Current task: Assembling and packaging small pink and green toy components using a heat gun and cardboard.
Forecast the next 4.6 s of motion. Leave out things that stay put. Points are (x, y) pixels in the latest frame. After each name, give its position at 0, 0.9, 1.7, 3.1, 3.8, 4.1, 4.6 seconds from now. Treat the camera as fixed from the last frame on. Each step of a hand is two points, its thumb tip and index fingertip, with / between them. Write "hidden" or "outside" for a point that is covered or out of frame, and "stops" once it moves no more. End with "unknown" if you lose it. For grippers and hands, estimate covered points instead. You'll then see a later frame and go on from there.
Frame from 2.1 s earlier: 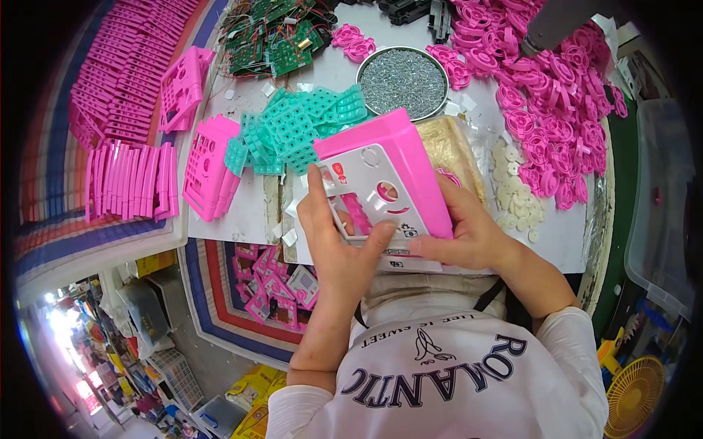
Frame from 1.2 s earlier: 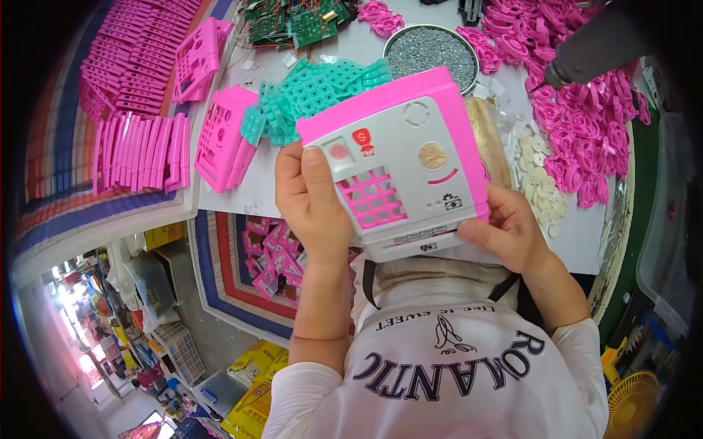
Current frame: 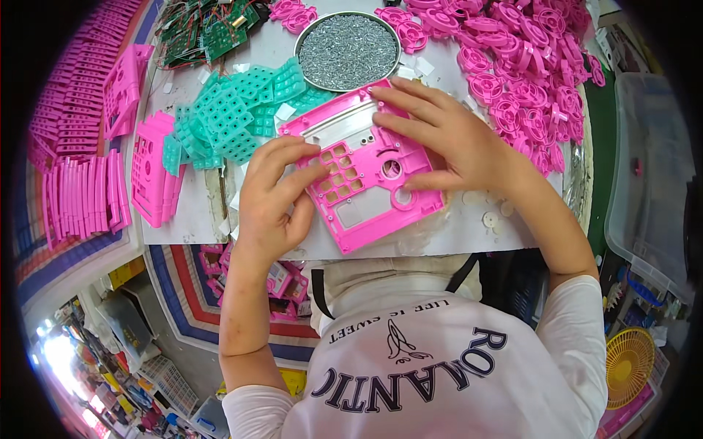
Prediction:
grey electric screwdriver: outside outside outside outside outside (514, 11) (538, 177)
left hand: (300, 192)/(325, 167) (311, 161)/(326, 144) (371, 212)/(388, 173) (373, 204)/(384, 178) (354, 53)/(340, 55) (359, 58)/(342, 61) (403, 191)/(403, 187)
right hand: (410, 181)/(379, 116) (426, 147)/(400, 106) (434, 59)/(427, 52) (412, 159)/(412, 152) (546, 0)/outside outside (537, 238)/(505, 49)

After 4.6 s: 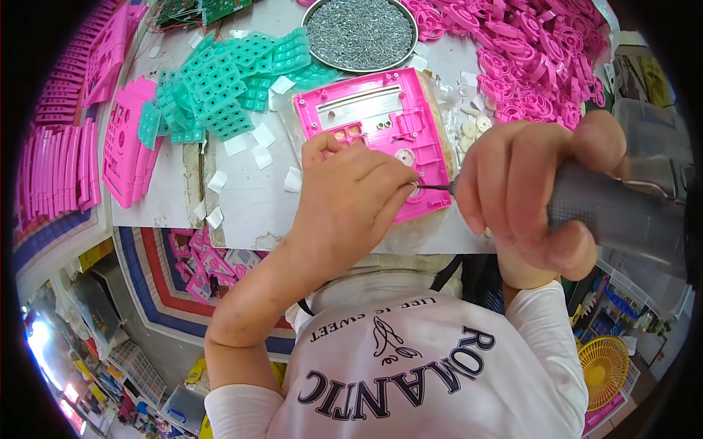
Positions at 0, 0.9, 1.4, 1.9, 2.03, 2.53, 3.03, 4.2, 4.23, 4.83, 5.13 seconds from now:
grey electric screwdriver: (604, 206) (587, 172) (562, 108) (602, 92) (593, 2) stops
teal rubber keypad: hidden hidden hidden (250, 146) (269, 169) (380, 194) (351, 153) hidden hidden (347, 160) (347, 160)
brown-backed circuit board with wires: hidden hidden hidden hidden hidden hidden hidden hidden hidden (133, 16) (234, 167)
left hand: (410, 186)/(412, 182) (408, 196)/(406, 169) (402, 189)/(399, 166) (240, 166)/(235, 147) (254, 187)/(247, 175) (331, 239)/(301, 175) (266, 207)/(226, 160) outside outside unknown
right hand: (584, 261)/(597, 78) (498, 179)/(501, 107) (468, 145)/(444, 73) (581, 81)/(597, 31) (597, 138)/(656, 121) (378, 199)/(368, 170) (363, 185)/(344, 120) (355, 250)/(340, 159) (354, 250)/(339, 159) (388, 193)/(395, 108) (322, 175)/(303, 169)

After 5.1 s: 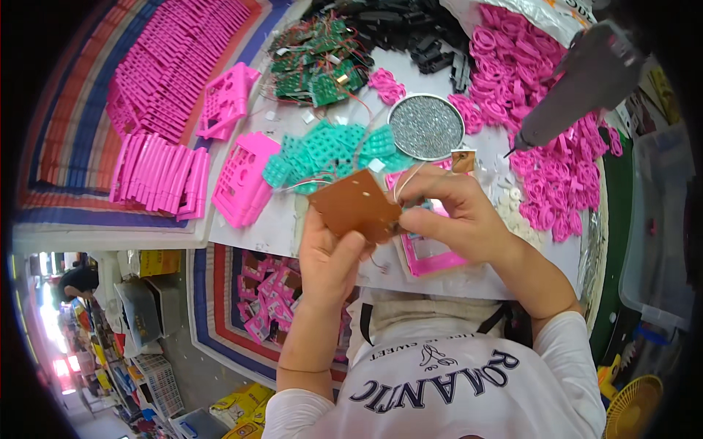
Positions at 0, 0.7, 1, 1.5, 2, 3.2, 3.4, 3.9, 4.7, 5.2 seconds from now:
brown-backed circuit board with wires: (356, 207) (374, 255) (369, 249) (386, 252) (427, 293) (423, 216) (418, 213) stops
left hand: (346, 227)/(342, 189) (374, 264)/(371, 253) (360, 263)/(367, 228) (380, 263)/(387, 236) (427, 317)/(432, 293) (407, 292)/(408, 257) (423, 276)/(419, 236) (421, 258)/(422, 227) (419, 126)/(412, 122) (435, 133)/(427, 133)
right hand: (405, 215)/(395, 213) (381, 234)/(391, 271) (469, 294)/(463, 305) (491, 326)/(481, 315) (450, 307)/(422, 282) (425, 205)/(412, 188) (434, 188)/(429, 162) (432, 263)/(427, 220) (428, 269)/(424, 222) (435, 260)/(426, 217)

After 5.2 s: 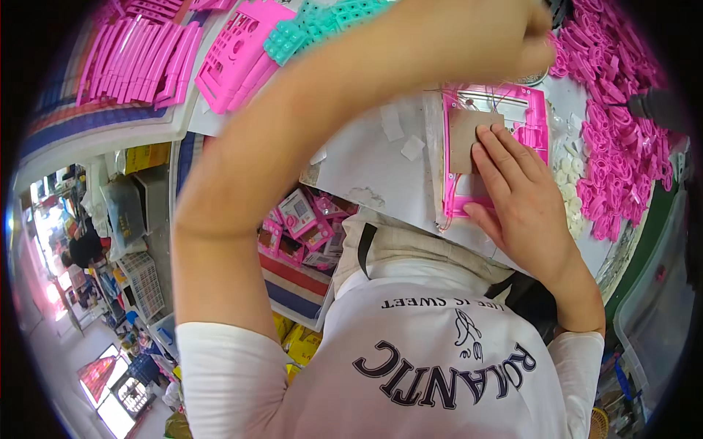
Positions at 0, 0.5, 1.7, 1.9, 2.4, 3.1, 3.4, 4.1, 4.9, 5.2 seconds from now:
grey electric screwdriver: (661, 108) (673, 137) (637, 150) (640, 157) (681, 174) (672, 221) (670, 216) (644, 139) (638, 144) (648, 213)
left hand: (528, 53)/(513, 48) (463, 172)/(470, 166) (479, 210)/(481, 167) (480, 209)/(482, 166) (485, 29)/(477, 30) (488, 170)/(496, 165) (485, 172)/(486, 168) (492, 30)/(480, 30) (454, 155)/(455, 146) (467, 172)/(468, 165)

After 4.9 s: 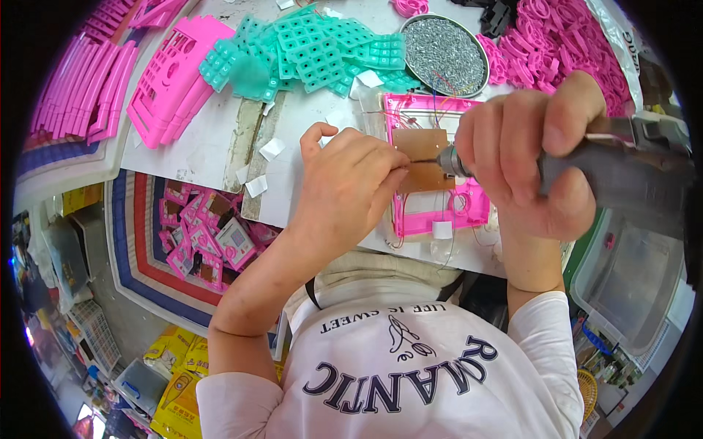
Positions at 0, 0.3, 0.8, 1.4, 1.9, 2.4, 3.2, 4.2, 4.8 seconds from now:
grey electric screwdriver: (599, 170) (599, 215) (573, 216) (592, 122) stops
left hand: (397, 173)/(400, 165) (412, 188)/(413, 182) (404, 210)/(401, 193) (419, 198)/(422, 191) (414, 194)/(418, 185) (423, 201)/(423, 193) (412, 198)/(416, 188) (414, 202)/(422, 195) (411, 193)/(420, 174)
right hand: (561, 203)/(540, 136) (581, 239)/(565, 172) (445, 216)/(486, 192) (547, 196)/(596, 143) (441, 184)/(439, 175) (440, 192)/(437, 185) (439, 194)/(438, 185) (435, 210)/(439, 196) (429, 222)/(422, 207)

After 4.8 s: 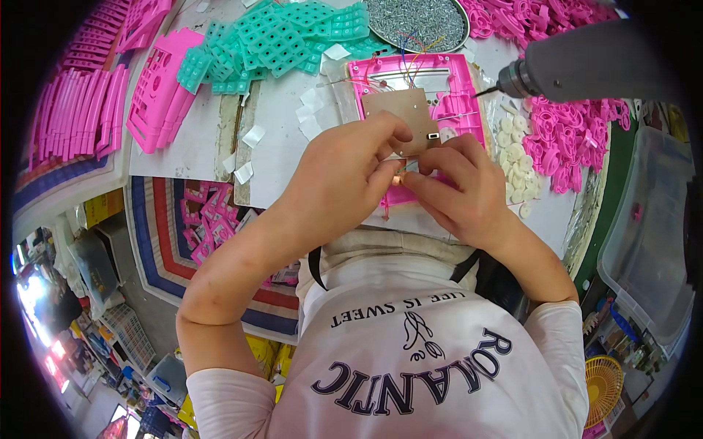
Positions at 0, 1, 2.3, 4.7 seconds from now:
left hand: (395, 162)/(402, 140) (379, 218)/(364, 212) (411, 196)/(429, 188) (406, 205)/(407, 199)
right hand: (422, 191)/(408, 175) (423, 196)/(406, 169) (444, 204)/(450, 160) (465, 197)/(478, 188)

